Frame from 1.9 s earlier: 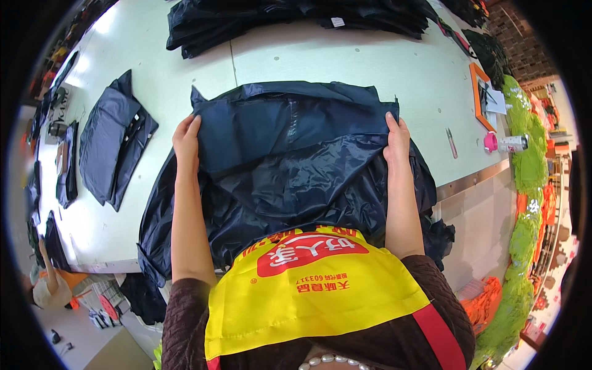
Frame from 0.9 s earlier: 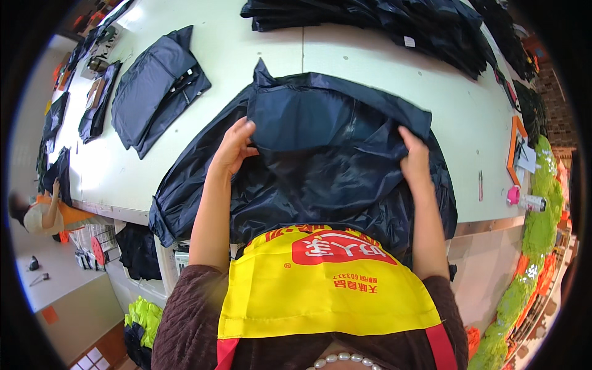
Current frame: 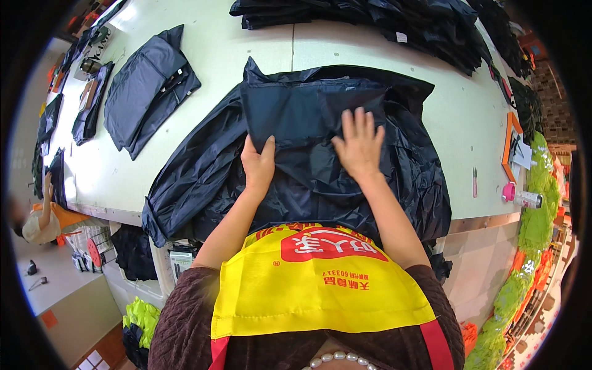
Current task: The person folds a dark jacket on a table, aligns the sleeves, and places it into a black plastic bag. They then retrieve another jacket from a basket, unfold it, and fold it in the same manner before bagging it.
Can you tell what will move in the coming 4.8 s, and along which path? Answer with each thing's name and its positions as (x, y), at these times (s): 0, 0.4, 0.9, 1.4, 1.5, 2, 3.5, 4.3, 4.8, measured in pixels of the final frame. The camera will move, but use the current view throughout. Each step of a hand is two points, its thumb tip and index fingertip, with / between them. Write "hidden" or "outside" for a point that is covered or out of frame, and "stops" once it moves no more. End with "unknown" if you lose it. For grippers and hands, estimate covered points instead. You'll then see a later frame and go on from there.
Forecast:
dark navy jacket: (310, 157) (309, 162) (309, 163) (310, 165) (311, 164) (307, 164) (282, 153) (310, 155) (311, 148)
left hand: (272, 138)/(265, 126) (318, 152)/(329, 131) (319, 149)/(328, 129) (331, 131)/(323, 126) (322, 134)/(316, 128) (325, 154)/(329, 140) (337, 129)/(332, 124) (330, 118)/(332, 111) (327, 104)/(328, 91)
right hand: (341, 139)/(353, 115) (339, 139)/(344, 119) (349, 163)/(342, 126) (366, 130)/(369, 134) (363, 129)/(366, 130) (334, 160)/(330, 138) (348, 131)/(345, 123) (340, 112)/(341, 104) (335, 87)/(342, 91)

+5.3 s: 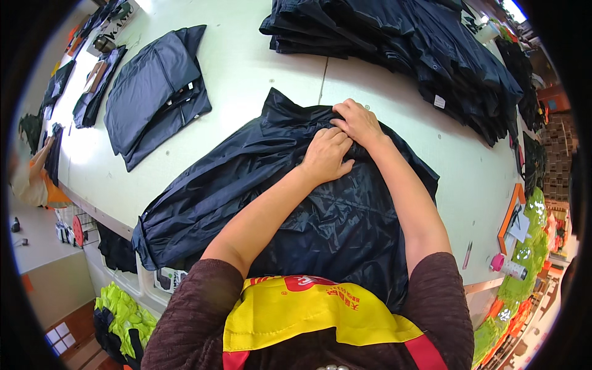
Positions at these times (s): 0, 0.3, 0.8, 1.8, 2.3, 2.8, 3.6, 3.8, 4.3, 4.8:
dark navy jacket: (310, 199) (309, 196) (313, 191) (329, 199) (324, 200) (329, 203) (331, 208) (331, 207) (336, 210) (335, 211)
left hand: (351, 156)/(351, 144) (352, 153)/(350, 142) (359, 124)/(349, 121) (395, 147)/(386, 143) (390, 145)/(385, 143) (398, 154)/(390, 146) (398, 166)/(396, 161) (400, 162)/(398, 156) (408, 174)/(410, 163) (413, 175)/(412, 169)
right hand: (340, 120)/(338, 111) (342, 118)/(345, 117) (380, 119)/(382, 116) (402, 138)/(401, 136) (407, 147)/(405, 143) (401, 147)/(401, 150) (411, 157)/(410, 153) (412, 173)/(414, 165) (415, 172)/(419, 167) (422, 175)/(422, 170)

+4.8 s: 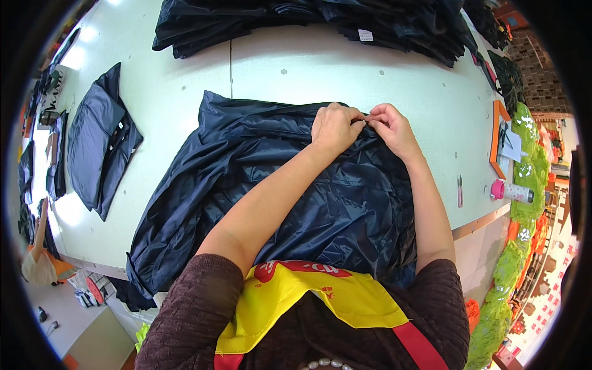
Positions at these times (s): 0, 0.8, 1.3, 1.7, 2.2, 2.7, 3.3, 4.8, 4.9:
dark navy jacket: (287, 190) (288, 188) (285, 187) (274, 196) (273, 196) (263, 285) (231, 198) (235, 218) (234, 221)
pink thread snips: (460, 191) (460, 191) (460, 191) (457, 184) (425, 192) hidden hidden (234, 297) (233, 300)
left hand: (360, 123)/(358, 117) (275, 95)/(269, 97) (205, 130)/(187, 124) (204, 149)/(197, 149) (190, 188)/(172, 185) (146, 290)/(144, 279) (105, 188)/(108, 174) (192, 288)/(179, 273) (200, 284)/(188, 269)
right hand: (370, 121)/(369, 115) (390, 101)/(394, 101) (429, 127)/(433, 113) (456, 186)/(459, 184) (412, 185)/(427, 175) (466, 264)/(478, 238) (392, 120)/(403, 93) (244, 262)/(246, 258) (245, 265)/(247, 260)

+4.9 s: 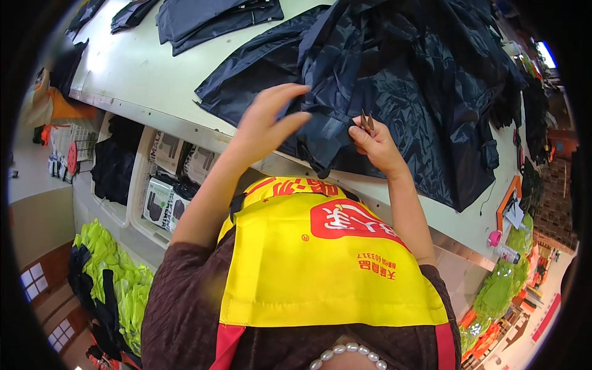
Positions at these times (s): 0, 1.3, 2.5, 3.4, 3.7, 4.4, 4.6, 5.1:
dark navy jacket: (379, 88) (382, 90) (359, 80) (342, 72) (334, 64) (322, 55) (311, 41) (353, 54)
pink thread snips: (367, 125) (367, 134) hidden (315, 143) (288, 134) (197, 109) (191, 128) (278, 59)
left hand: (302, 118)/(300, 100) (322, 176)/(326, 152) (288, 132)/(283, 128) (203, 97)/(207, 100) (207, 102)/(207, 103) (210, 103)/(213, 101) (217, 89)/(221, 83) (285, 84)/(289, 85)
right hand: (351, 131)/(350, 132) (355, 137)/(352, 142) (346, 168)/(349, 166) (324, 156)/(330, 153) (303, 147)/(308, 145) (231, 100)/(226, 119) (219, 126)/(217, 136) (323, 56)/(318, 65)

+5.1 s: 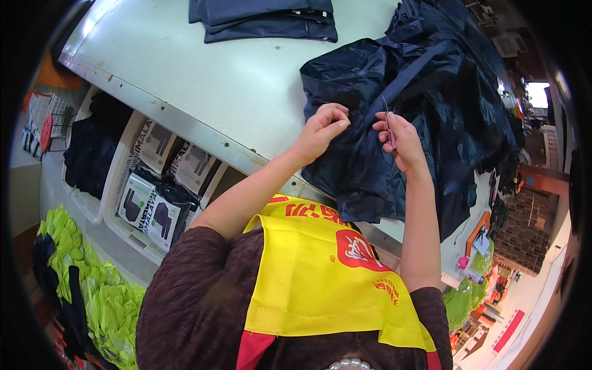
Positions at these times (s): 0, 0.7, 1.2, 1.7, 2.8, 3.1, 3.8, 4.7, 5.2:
dark navy jacket: (416, 120) (419, 119) (427, 117) (429, 127) (408, 135) (411, 146) (420, 169) (426, 167) (421, 169)
pink thread snips: (388, 125) (390, 109) (387, 105) (369, 118) (457, 228) (453, 219) (447, 237) hidden hidden
left hand: (344, 124)/(346, 124) (295, 76)/(303, 76) (347, 116)/(344, 100) (278, 115)/(279, 114) (347, 182)/(363, 179) (305, 177)/(319, 169) (422, 189)/(420, 187) (422, 203)/(419, 206) (424, 208)/(419, 213)
right hand: (390, 111)/(378, 115) (372, 110)/(377, 122) (367, 111)/(371, 124) (344, 120)/(345, 134) (453, 220)/(449, 223) (446, 209)/(445, 215) (425, 227)/(430, 218) (434, 222)/(438, 220) (415, 265)/(419, 258)

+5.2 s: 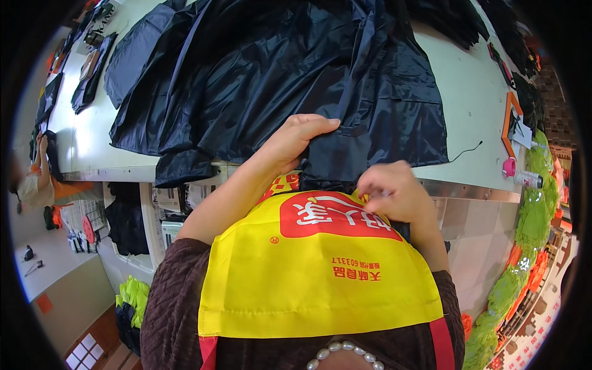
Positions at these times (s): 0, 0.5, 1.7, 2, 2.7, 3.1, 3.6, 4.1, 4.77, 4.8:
dark navy jacket: (287, 83) (289, 88) (327, 77) (331, 72) (341, 72) (322, 69) (294, 87) (301, 79) (237, 109) (236, 116)
pink thread snips: hidden (360, 142) (452, 140) (465, 140) (483, 141) stops
left hand: (335, 121)/(336, 131) (336, 119)/(338, 131) (308, 170)/(310, 147) (300, 176)/(303, 159) (324, 177)/(328, 167) (365, 153)/(367, 153) (337, 115)/(332, 109) (295, 120)/(290, 113) (317, 133)/(312, 131) (318, 145)/(312, 146)
right hand: (364, 201)/(365, 190) (358, 152)/(369, 140) (428, 137)/(417, 131) (365, 131)/(355, 132) (349, 153)/(347, 130) (358, 92)/(361, 81) (363, 162)/(362, 147) (409, 134)/(400, 103) (308, 234)/(290, 235) (311, 229)/(292, 229)

